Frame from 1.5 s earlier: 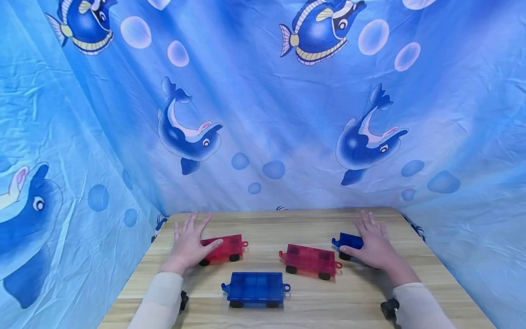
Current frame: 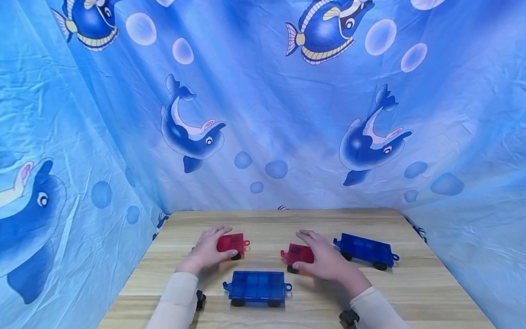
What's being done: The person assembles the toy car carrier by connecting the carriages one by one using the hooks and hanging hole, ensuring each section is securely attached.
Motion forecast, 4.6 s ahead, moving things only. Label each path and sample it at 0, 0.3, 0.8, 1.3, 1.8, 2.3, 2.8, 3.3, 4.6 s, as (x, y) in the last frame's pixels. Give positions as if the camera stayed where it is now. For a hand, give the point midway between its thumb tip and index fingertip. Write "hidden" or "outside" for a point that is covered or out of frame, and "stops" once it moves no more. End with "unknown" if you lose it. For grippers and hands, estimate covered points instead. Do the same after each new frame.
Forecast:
red toy carriage: (222, 249) (222, 249) (221, 248) (220, 249) (216, 247) (209, 245) (208, 245) (213, 247) (216, 251)
blue toy carriage: (257, 287) (257, 287) (257, 287) (257, 287) (256, 286) (256, 278) (260, 269) (266, 261) (268, 258)
red toy carriage: (312, 260) (312, 260) (312, 260) (312, 260) (312, 260) (313, 260) (318, 259) (324, 259) (326, 260)
left hand: (228, 242) (230, 246) (227, 249) (226, 250) (221, 249) (213, 244) (212, 244) (218, 247) (222, 253)
right hand: (290, 251) (277, 263) (268, 279) (264, 286) (261, 289) (260, 282) (264, 273) (270, 267) (272, 266)

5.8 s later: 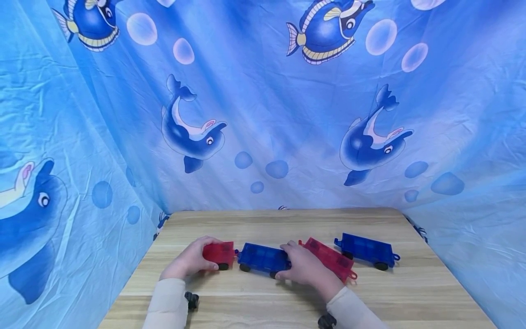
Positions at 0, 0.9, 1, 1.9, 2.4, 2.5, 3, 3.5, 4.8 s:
red toy carriage: (211, 255) (205, 256) (206, 256) (205, 256) (205, 256) (205, 256) (199, 257) (196, 258) (194, 258)
blue toy carriage: (265, 260) (258, 258) (258, 258) (259, 259) (259, 259) (259, 259) (253, 257) (249, 257) (249, 253)
red toy carriage: (327, 260) (327, 260) (327, 260) (326, 261) (325, 260) (325, 260) (322, 260) (318, 260) (308, 261)
left hand: (214, 258) (209, 257) (210, 254) (253, 251) (267, 262) (268, 262) (262, 261) (258, 259) (257, 254)
right hand: (273, 264) (310, 249) (312, 249) (312, 257) (311, 257) (311, 257) (308, 258) (305, 259) (294, 261)

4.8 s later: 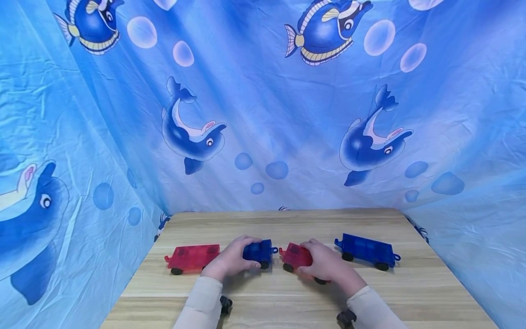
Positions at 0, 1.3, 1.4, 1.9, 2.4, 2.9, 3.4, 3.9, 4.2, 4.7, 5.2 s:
red toy carriage: (308, 261) (305, 264) (305, 264) (305, 263) (303, 260) (303, 257) (299, 257) stops
right hand: (294, 262) (291, 263) (291, 263) (291, 263) (294, 261) (297, 258) (300, 253) (318, 248) (335, 247) (352, 252) (355, 255)

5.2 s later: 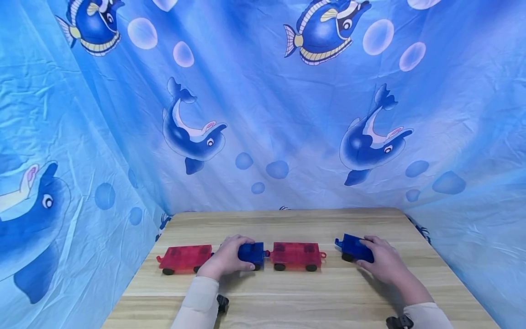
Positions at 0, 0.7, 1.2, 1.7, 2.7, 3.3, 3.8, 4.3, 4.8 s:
blue toy carriage: (367, 251) (361, 251) (355, 251) (353, 251) (352, 252) (350, 253) (346, 256) (346, 259) hidden
left hand: (250, 257) (267, 246) (286, 248) (294, 254) (289, 257) stops
right hand: (356, 254) (351, 250) (346, 250) (344, 250) (342, 251) (340, 253) (335, 256) (334, 260) unknown

